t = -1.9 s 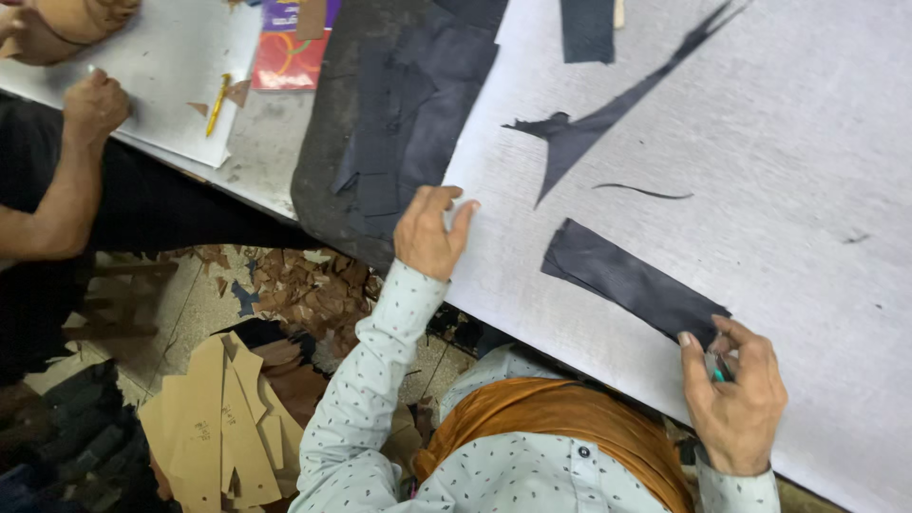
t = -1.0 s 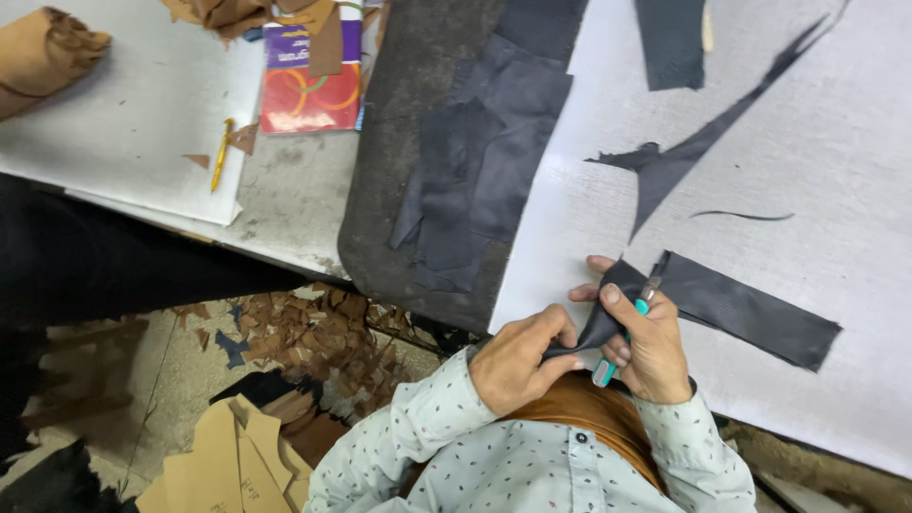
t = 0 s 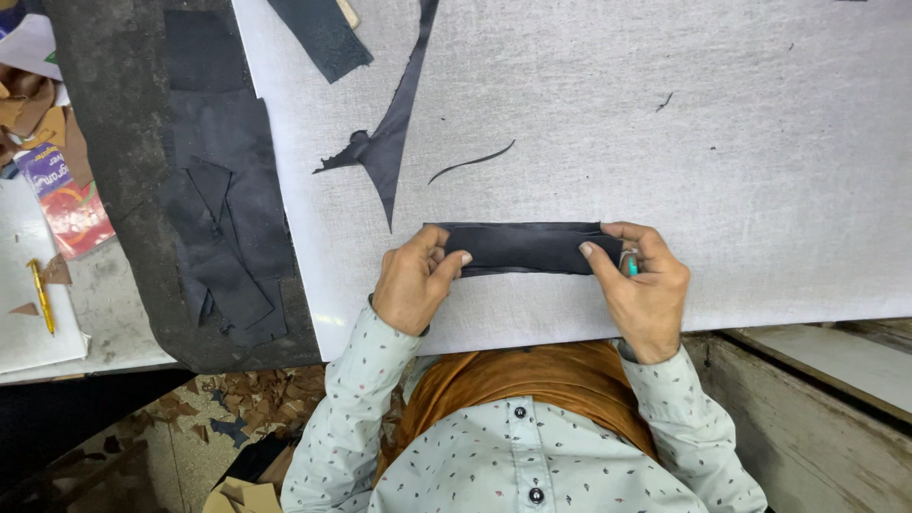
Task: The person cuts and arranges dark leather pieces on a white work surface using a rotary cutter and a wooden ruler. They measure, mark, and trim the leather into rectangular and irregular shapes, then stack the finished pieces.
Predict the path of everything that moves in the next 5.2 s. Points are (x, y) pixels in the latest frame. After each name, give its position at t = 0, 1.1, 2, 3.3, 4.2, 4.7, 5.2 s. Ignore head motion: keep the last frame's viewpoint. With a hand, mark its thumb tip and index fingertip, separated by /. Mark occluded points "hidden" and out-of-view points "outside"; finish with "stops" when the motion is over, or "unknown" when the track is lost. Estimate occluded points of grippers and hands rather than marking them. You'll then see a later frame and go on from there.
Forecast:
teal-handled cutter: (631, 264) (453, 303) (639, 285) (414, 297) (601, 263) (457, 282) (470, 290)
dark leather strip: (221, 256) (166, 235) (530, 270) (464, 250) hidden hidden hidden
dark leather strip: hidden hidden (191, 228) (327, 307) (515, 234) stops
dark leather strip: hidden hidden hidden (196, 237) (196, 237) (219, 235) (213, 238)
left hand: (466, 256)/(454, 252) (205, 257)/(198, 266) (468, 293)/(461, 281) (332, 332)/(320, 316) (292, 242)/(276, 237) (207, 244)/(194, 253) (209, 249)/(201, 258)
right hand: (590, 251)/(609, 232) (419, 297)/(423, 273) (590, 259)/(598, 266) (385, 321)/(381, 257) (563, 239)/(591, 220) (430, 271)/(430, 244) (442, 277)/(445, 251)

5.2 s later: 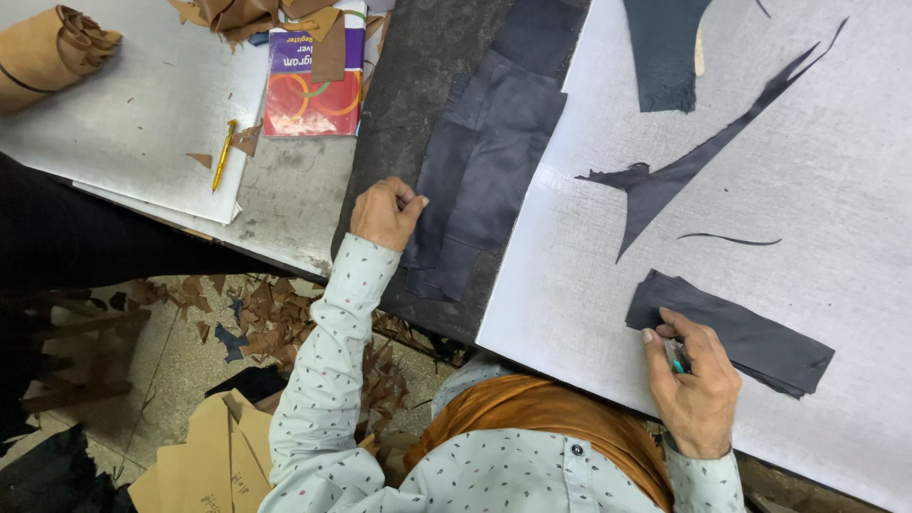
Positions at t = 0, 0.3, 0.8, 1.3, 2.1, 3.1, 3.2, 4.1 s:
teal-handled cutter: (677, 359) (688, 365) (688, 399) (795, 427) (837, 383) (644, 276) (618, 270) (684, 257)
dark leather strip: (439, 192) (438, 189) (516, 321) (677, 378) (748, 349) (680, 330) stops
wide rectangular leather piece: (506, 157) (506, 157) (506, 157) (506, 157) (506, 157) (513, 149) (524, 150) (579, 219)
stack of dark leather strips: (731, 335) (731, 335) (731, 335) (731, 335) (749, 352) (693, 338) stops
left hand: (425, 199)/(411, 202) (429, 209)/(411, 210) (524, 329)/(522, 311) (651, 357)/(649, 342) (677, 327)/(675, 307) (497, 166)/(484, 155) (522, 185)/(510, 175) (520, 272)/(520, 245)
right hand: (649, 333)/(666, 311) (662, 342)/(676, 318) (633, 384)/(646, 337) (743, 413)/(739, 399) (772, 391)/(807, 372) (611, 253)/(632, 223) (579, 252)/(613, 203) (652, 227)/(676, 202)

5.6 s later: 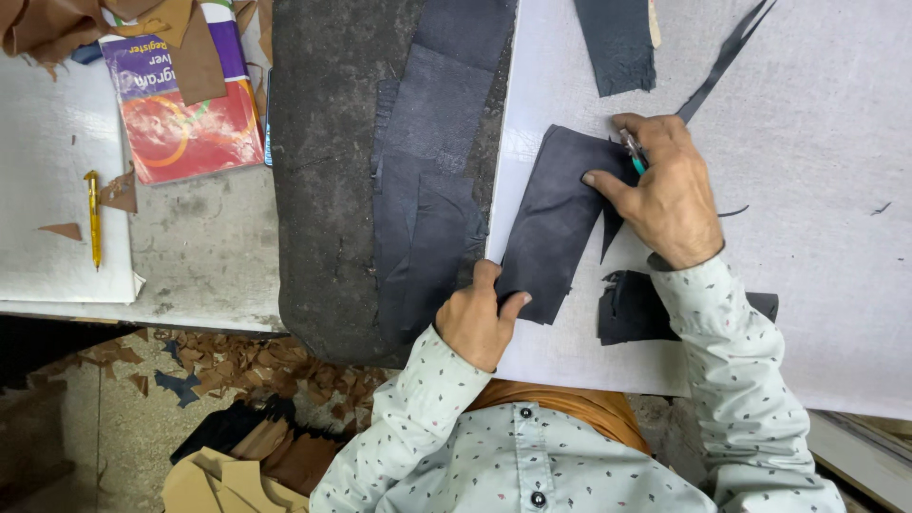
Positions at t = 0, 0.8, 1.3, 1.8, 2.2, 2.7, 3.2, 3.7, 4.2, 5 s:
teal-handled cutter: (636, 155) (759, 249) (836, 308) (724, 432) (791, 327) (728, 374) (646, 398) (802, 342) (743, 340) (759, 337)
wide rectangular leather piece: (559, 221) (676, 195) (753, 179) stops
dark leather strip: (442, 242) (442, 242) (442, 254) (680, 446) (734, 327) (725, 339) (725, 339) hidden hidden hidden
dark leather strip: hidden hidden hidden (465, 260) (465, 260) (458, 253) (620, 423) (747, 349) (739, 339) (721, 363)
left hand: (521, 295)/(492, 272) (515, 272)/(497, 249) (448, 294)/(423, 296) (649, 439)/(647, 410) (659, 317)/(648, 284) (458, 257)/(429, 249) (619, 409)/(627, 369) (634, 311)/(619, 307) (634, 304)/(614, 310) (416, 283)/(379, 282)

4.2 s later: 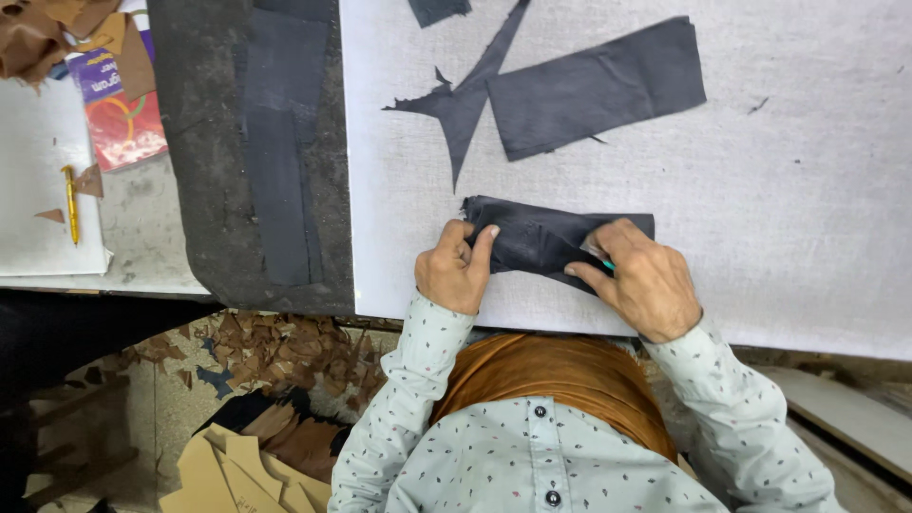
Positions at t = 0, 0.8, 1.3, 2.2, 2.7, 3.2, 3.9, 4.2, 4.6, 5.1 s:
teal-handled cutter: (606, 262) (617, 256) (469, 260) (671, 261) (551, 269) (440, 301) (725, 267) (697, 264) (583, 271) (550, 273)
dark leather strip: (539, 239) (463, 243) (463, 243) hidden hidden hidden hidden hidden hidden hidden
dark leather strip: (278, 197) (275, 188) (248, 196) (569, 238) (554, 232) (554, 232) hidden hidden hidden hidden
dark leather strip: hidden hidden hidden (280, 191) (270, 203) (324, 266) (591, 235) (559, 234) (542, 231) (542, 231)
dark leather strip: hidden hidden hidden hidden hidden hidden hidden hidden (248, 81) (266, 86)
left hand: (493, 233)/(478, 242) (289, 225)/(256, 226) (266, 237)/(246, 249) (500, 237)/(488, 199) (290, 214)/(251, 211) (344, 256)/(342, 245) (506, 235)/(499, 208) (456, 235)/(446, 210) (249, 124)/(220, 116) (256, 49)/(246, 50)
right hand: (573, 269)/(597, 244) (581, 239)/(605, 220) (434, 260)/(439, 234) (631, 242)/(680, 210) (522, 247)/(542, 212) (414, 274)/(405, 260) (666, 237)/(688, 223) (653, 235)/(714, 213) (550, 250)/(579, 223) (529, 250)/(554, 232)

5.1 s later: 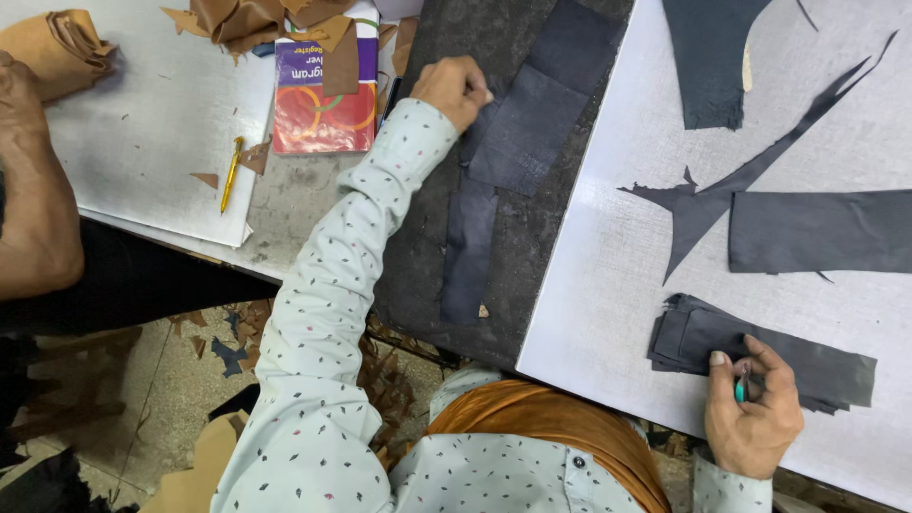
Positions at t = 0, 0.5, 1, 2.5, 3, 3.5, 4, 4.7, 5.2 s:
teal-handled cutter: (741, 386) (735, 374) (664, 383) (856, 375) (820, 406) (754, 429) (866, 465) (869, 416) (850, 390)
dark leather strip: (477, 125) (454, 117) (571, 324) (748, 354) (744, 354) (744, 354) (744, 354) hidden hidden
dark leather strip: (469, 249) (469, 249) (469, 249) (462, 247) (467, 245) (633, 409) (712, 396) (711, 349) (706, 351)
left hand: (483, 91)/(472, 89) (455, 79)/(457, 53) (524, 278)/(523, 268) (474, 253)/(437, 243) (478, 254)/(458, 230) (673, 409)/(676, 384) (707, 388)/(693, 386) outside outside
right hand: (720, 356)/(751, 346) (699, 334)/(733, 307) (621, 375)/(616, 360) (788, 387)/(839, 346) (762, 382)/(813, 342) (698, 414)/(695, 399) (815, 435)/(830, 453) (837, 380)/(870, 361) (814, 356)/(844, 335)

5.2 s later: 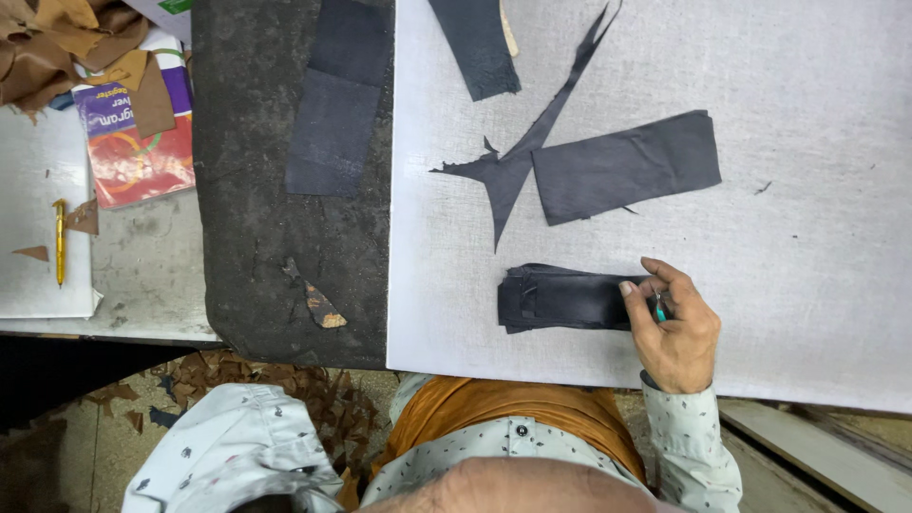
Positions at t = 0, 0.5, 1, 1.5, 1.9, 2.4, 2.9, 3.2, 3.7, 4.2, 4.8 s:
teal-handled cutter: (658, 309) (631, 281) (631, 322) (535, 334) (742, 369) outside outside (809, 311) (729, 312) (715, 305) (720, 299)
dark leather strip: (577, 299) (595, 295) (595, 295) (595, 295) hidden hidden hidden hidden hidden hidden hidden
short wide leather piece: (332, 134) (332, 134) (345, 123) (496, 330) (696, 323) outside outside outside hidden hidden hidden
stack of dark leather strips: (581, 301) (581, 301) (581, 301) (581, 301) (581, 301) (581, 301) (581, 301) (588, 292) (618, 319) (279, 45) (286, 54)
right hand: (627, 286)/(646, 260) (599, 260)/(618, 229) (600, 298)/(625, 272) (500, 338)/(503, 293) (712, 365)/(715, 309) outside outside (786, 288)/(798, 259) (706, 295)/(717, 274) (701, 283)/(718, 283) (705, 282)/(730, 280)

